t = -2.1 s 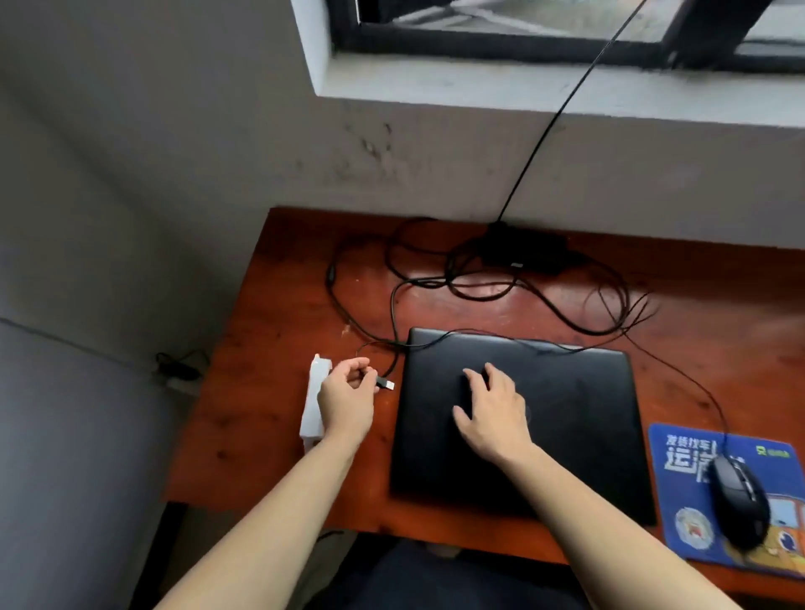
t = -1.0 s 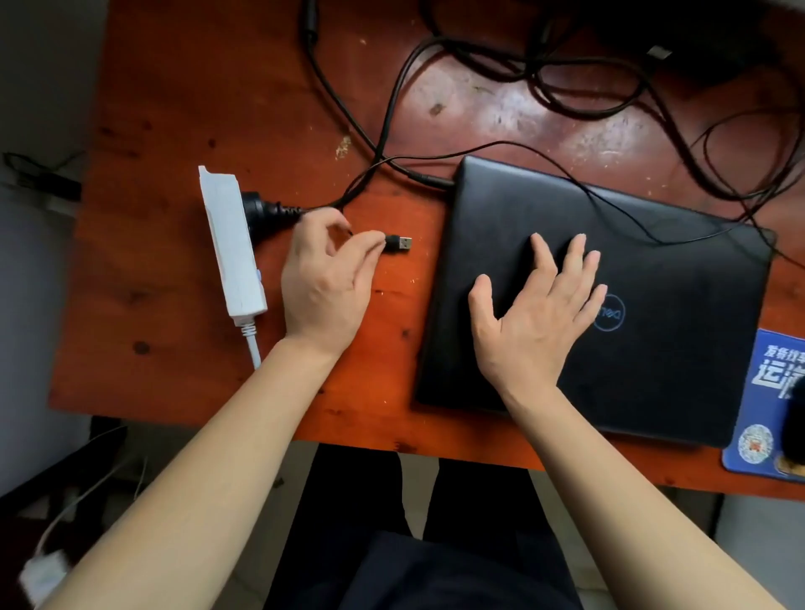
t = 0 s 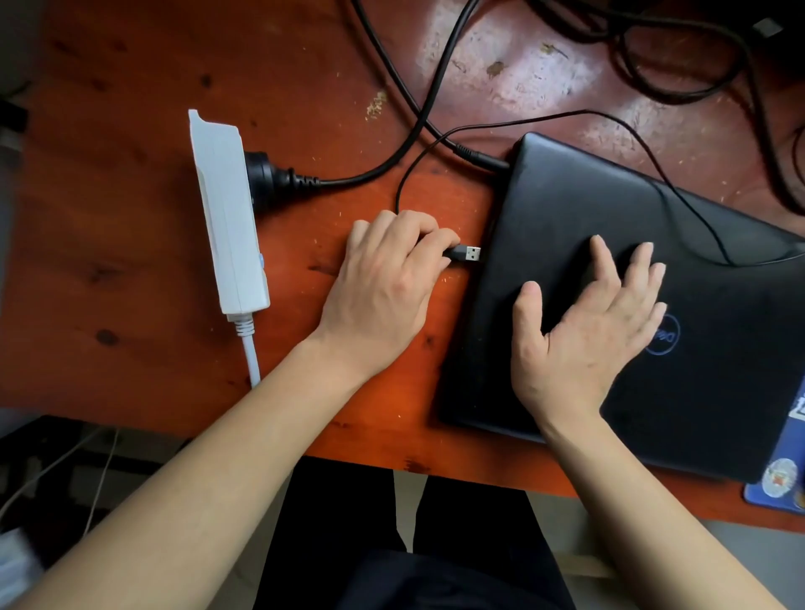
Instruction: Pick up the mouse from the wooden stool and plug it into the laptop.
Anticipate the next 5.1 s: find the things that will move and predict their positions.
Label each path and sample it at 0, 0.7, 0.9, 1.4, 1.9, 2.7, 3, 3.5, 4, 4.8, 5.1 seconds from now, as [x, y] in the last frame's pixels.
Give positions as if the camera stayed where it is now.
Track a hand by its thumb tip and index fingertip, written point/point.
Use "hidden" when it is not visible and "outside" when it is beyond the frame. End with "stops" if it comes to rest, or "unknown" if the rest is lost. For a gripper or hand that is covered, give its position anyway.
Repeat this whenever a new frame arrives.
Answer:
black mouse cable with USB plug: [463, 253] [471, 244] [466, 242] [459, 267] [457, 273] [452, 298] [452, 293] [432, 270] [448, 298] [447, 277] [453, 254]
left hand: [437, 254]/[445, 236] [455, 234]/[469, 219] [441, 242]/[451, 214] [433, 266]/[444, 247] [424, 269]/[442, 254] [416, 296]/[439, 276] [427, 286]/[444, 270] [407, 271]/[419, 233] [426, 293]/[434, 268] [433, 283]/[433, 258] [436, 256]/[438, 233]

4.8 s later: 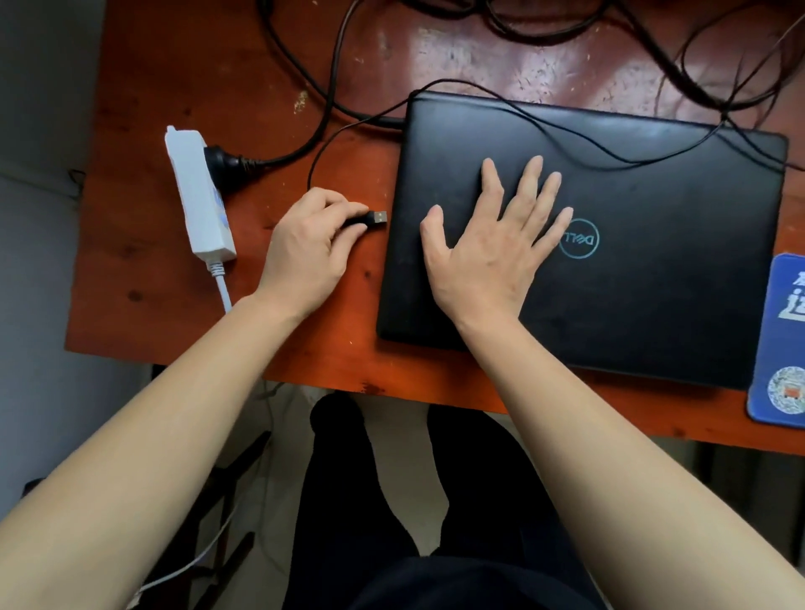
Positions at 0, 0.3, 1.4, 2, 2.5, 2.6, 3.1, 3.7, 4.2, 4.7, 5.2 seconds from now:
black mouse cable with USB plug: [372, 219] [368, 198] [374, 209] [372, 210] [371, 207] [372, 207] [376, 209] [359, 201] [350, 191] [357, 215] [356, 201]
left hand: [359, 223]/[359, 206] [356, 200]/[358, 185] [358, 203]/[369, 205] [359, 207]/[368, 202] [351, 193]/[366, 201] [353, 192]/[366, 201] [357, 202]/[366, 200] [347, 197]/[354, 189] [336, 180]/[341, 182] [336, 217]/[348, 179] [349, 213]/[354, 192]

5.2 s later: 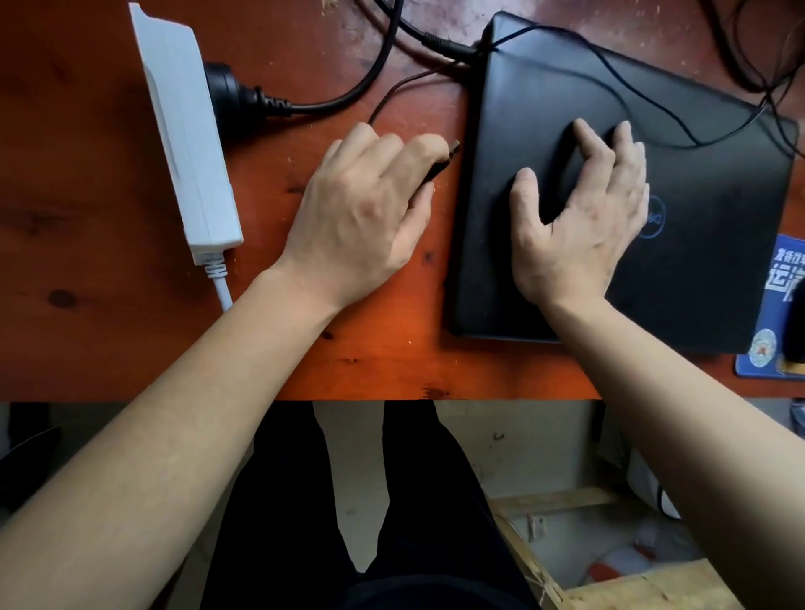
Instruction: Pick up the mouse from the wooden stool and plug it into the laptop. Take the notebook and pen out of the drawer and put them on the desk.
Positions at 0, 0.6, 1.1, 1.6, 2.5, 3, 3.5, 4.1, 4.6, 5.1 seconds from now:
black mouse cable with USB plug: [443, 161] [442, 200] [453, 210] [445, 206] [452, 203] [452, 203] [452, 203] hidden hidden hidden
left hand: [422, 176]/[426, 147] [433, 199]/[427, 179] [421, 194]/[421, 192] [426, 211]/[424, 192] [427, 169]/[424, 133] [411, 138]/[357, 96] unknown
right hand: [529, 172]/[581, 128] [530, 174]/[580, 129] [529, 173]/[581, 128] [529, 172]/[581, 128] [529, 174]/[583, 129] [525, 177]/[578, 128] [704, 127]/outside unknown

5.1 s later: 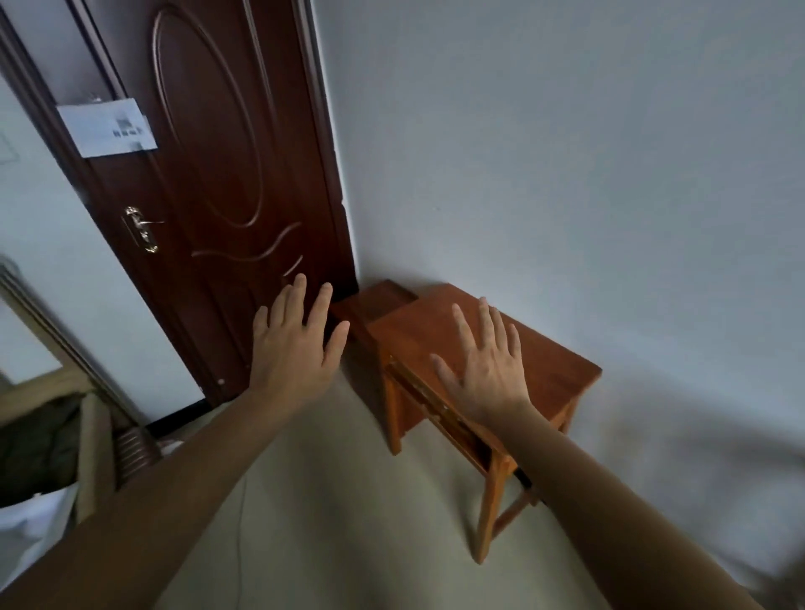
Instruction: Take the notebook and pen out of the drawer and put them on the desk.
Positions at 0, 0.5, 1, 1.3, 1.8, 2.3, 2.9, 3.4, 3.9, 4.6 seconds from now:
left hand: [340, 325]/[322, 291] [260, 243]/[247, 227] [263, 189]/[260, 175] [300, 188]/[300, 173] [336, 208]/[340, 200] [337, 270]/[342, 267] [334, 327]/[329, 318] [339, 332]/[340, 327] [331, 336]/[329, 330] [311, 335]/[320, 328]
right hand: [435, 349]/[459, 303] [323, 253]/[341, 226] [310, 207]/[330, 188] [335, 204]/[355, 188] [361, 228]/[385, 221] [339, 292]/[360, 302] [360, 361]/[378, 370] [366, 366]/[381, 371] [354, 368]/[371, 376] [348, 387]/[362, 386]

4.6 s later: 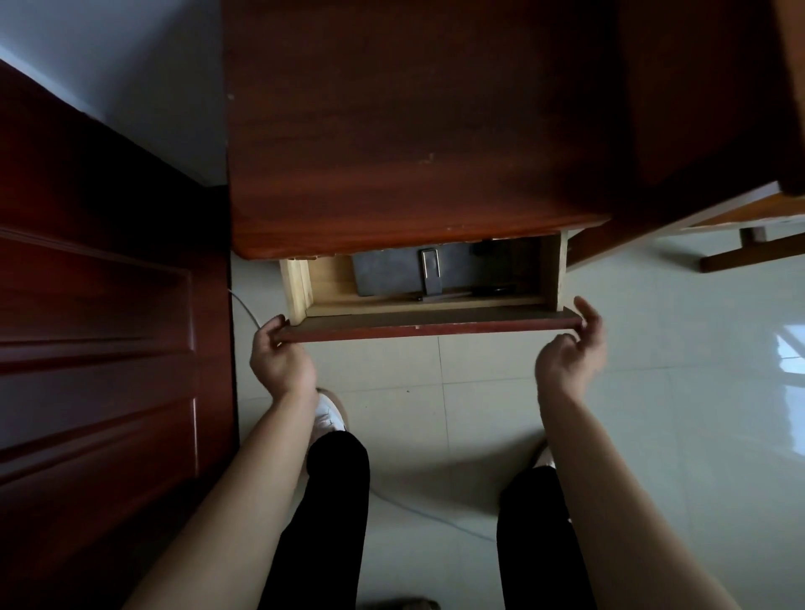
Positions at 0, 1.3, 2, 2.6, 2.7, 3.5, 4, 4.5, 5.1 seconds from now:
gray ring-bound notebook: [430, 267] [422, 272] [440, 303] [440, 246] [428, 195] [409, 142] stops
pen with black grip: [468, 293] [468, 293] [468, 293] [468, 293] [468, 293] [468, 293] [422, 280] [435, 70] [439, 144]
left hand: [289, 350]/[286, 316] [364, 244]/[351, 257] [365, 323]/[366, 337] [341, 269]/[339, 290] [323, 219]/[318, 246] [368, 219]/[342, 178] [366, 218]/[340, 175] [367, 219]/[340, 170] [397, 338]/[355, 279]
right hand: [567, 337]/[577, 303] [475, 263]/[525, 263] [540, 298]/[526, 327] [557, 273]/[543, 297] [546, 219]/[538, 244] [442, 299]/[458, 280] [444, 294]/[451, 297] [472, 112]/[488, 121] [487, 321]/[555, 289]

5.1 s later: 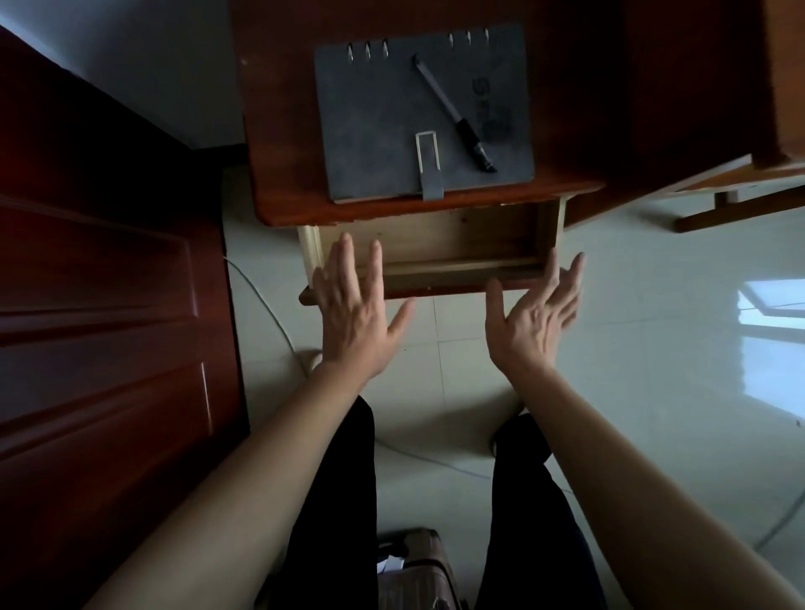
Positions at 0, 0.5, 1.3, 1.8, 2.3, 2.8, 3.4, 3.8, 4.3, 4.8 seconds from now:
wooden drawer: [434, 260] [441, 259] [433, 218] [420, 216] [420, 216] [420, 216] hidden hidden hidden hidden
gray ring-bound notebook: [424, 113] [424, 113] [424, 113] [424, 113] [420, 168] [449, 277] outside outside hidden hidden
pen with black grip: [454, 114] [454, 114] [454, 114] [452, 118] [521, 153] [547, 256] outside hidden hidden hidden
left hand: [412, 298]/[372, 245] [394, 296]/[362, 217] [384, 221]/[357, 136] [409, 57]/outside [415, 154]/[364, 113] [425, 270]/[394, 240] outside unknown
right hand: [493, 281]/[553, 251] [472, 274]/[532, 191] [490, 211]/[539, 108] [466, 153]/[492, 128] [524, 194]/[536, 200] [531, 280]/[527, 265] outside outside unknown

